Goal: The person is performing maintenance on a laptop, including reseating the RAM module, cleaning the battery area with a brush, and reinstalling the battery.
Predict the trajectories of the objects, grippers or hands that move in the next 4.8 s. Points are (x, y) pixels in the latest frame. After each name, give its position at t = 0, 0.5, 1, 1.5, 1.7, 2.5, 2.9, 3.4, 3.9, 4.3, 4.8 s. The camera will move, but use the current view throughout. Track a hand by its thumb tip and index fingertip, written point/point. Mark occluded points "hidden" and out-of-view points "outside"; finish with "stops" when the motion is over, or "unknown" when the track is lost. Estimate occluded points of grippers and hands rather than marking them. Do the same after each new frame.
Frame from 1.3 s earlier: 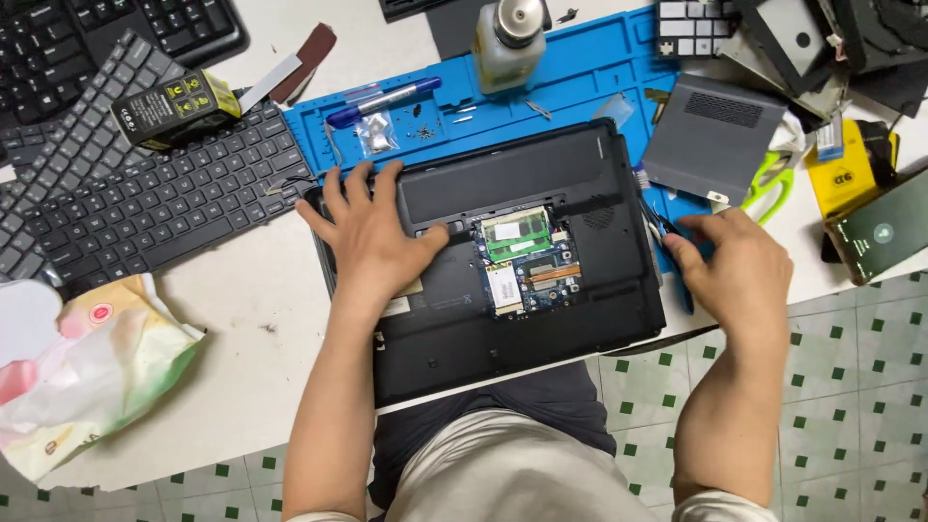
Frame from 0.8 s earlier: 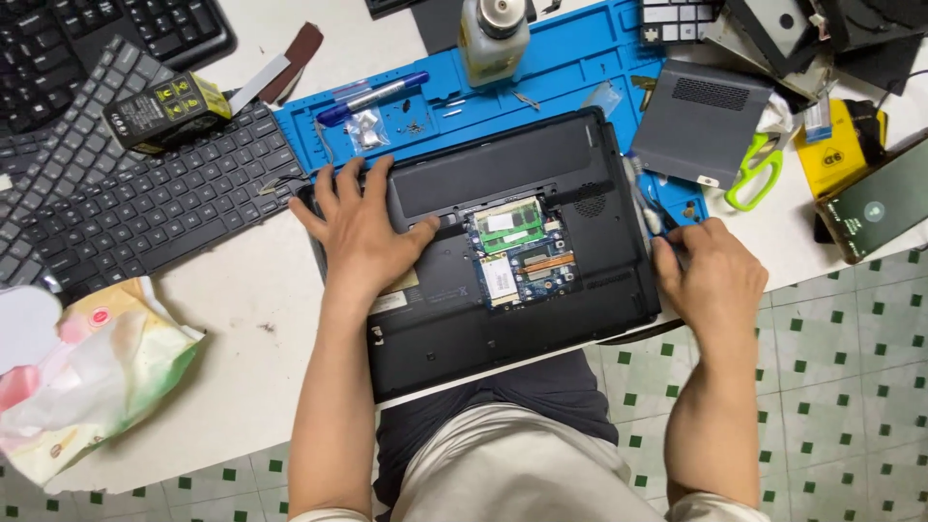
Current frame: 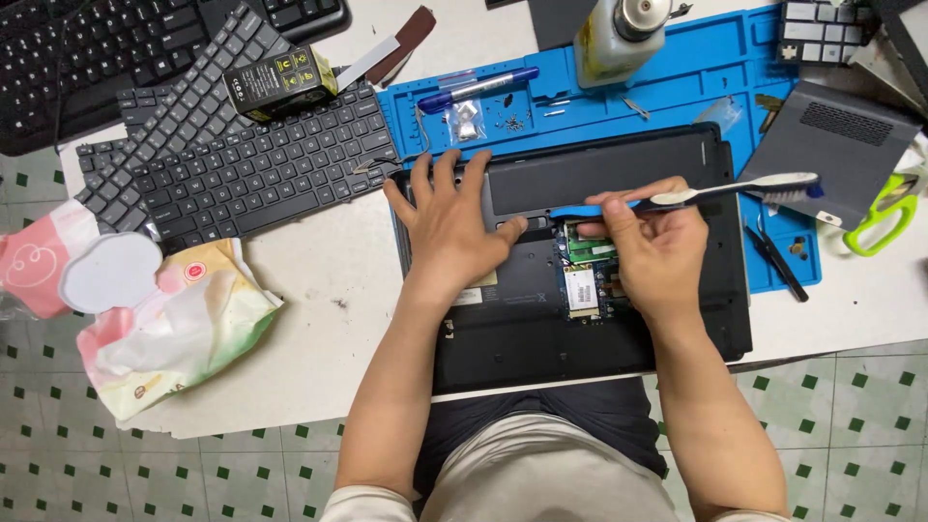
blue and white toothbrush: (684, 196) (664, 204) (668, 214) (662, 212) (663, 211) (768, 200) hidden hidden hidden hidden hidden
left hand: (515, 225)/(484, 157) (517, 225)/(486, 157) (510, 215)/(490, 158) (497, 200)/(489, 161) (502, 202)/(496, 161) (530, 205)/(509, 161) (532, 208)/(511, 163) (531, 203)/(510, 172) (514, 169)/(510, 171) (522, 174)/(513, 171) (518, 168)/(506, 174)
right hand: (613, 198)/(627, 200) (590, 206)/(598, 210) (599, 206)/(609, 213) (595, 207)/(605, 212) (591, 209)/(601, 212) (762, 215)/(778, 192) (645, 205)/(647, 141) (647, 169)/(655, 149) (648, 168)/(650, 148) stops

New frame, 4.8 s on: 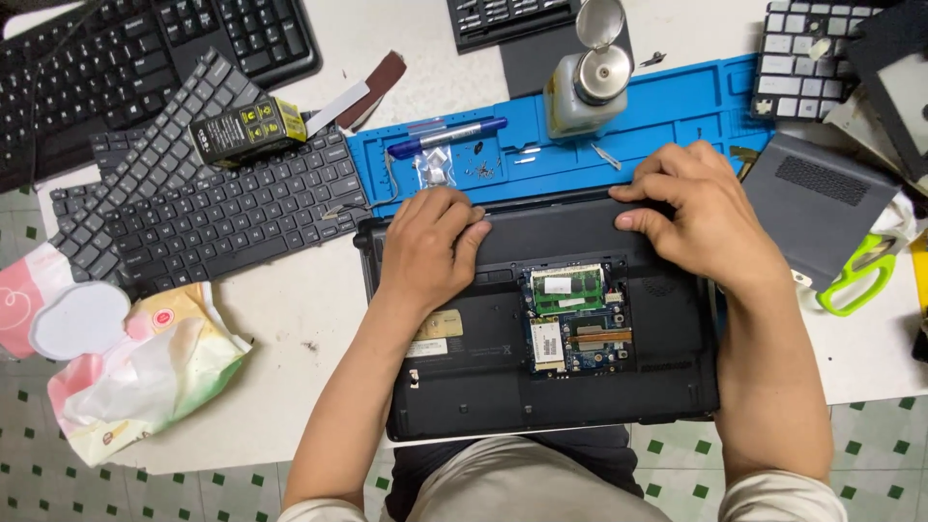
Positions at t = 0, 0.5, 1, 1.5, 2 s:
long black laptop battery: (558, 232) (562, 235) (556, 243) (543, 238) (540, 243)
black laptop: (544, 316) (543, 318) (540, 317) (533, 301) (533, 301)
left hand: (484, 221)/(473, 225) (484, 228)/(462, 204) (485, 248)/(454, 225) (482, 242)/(486, 207) (502, 270)/(482, 217)
right hand: (618, 220)/(616, 199) (639, 220)/(637, 175) (631, 236)/(630, 196) (598, 252)/(580, 196) (579, 250)/(572, 209)

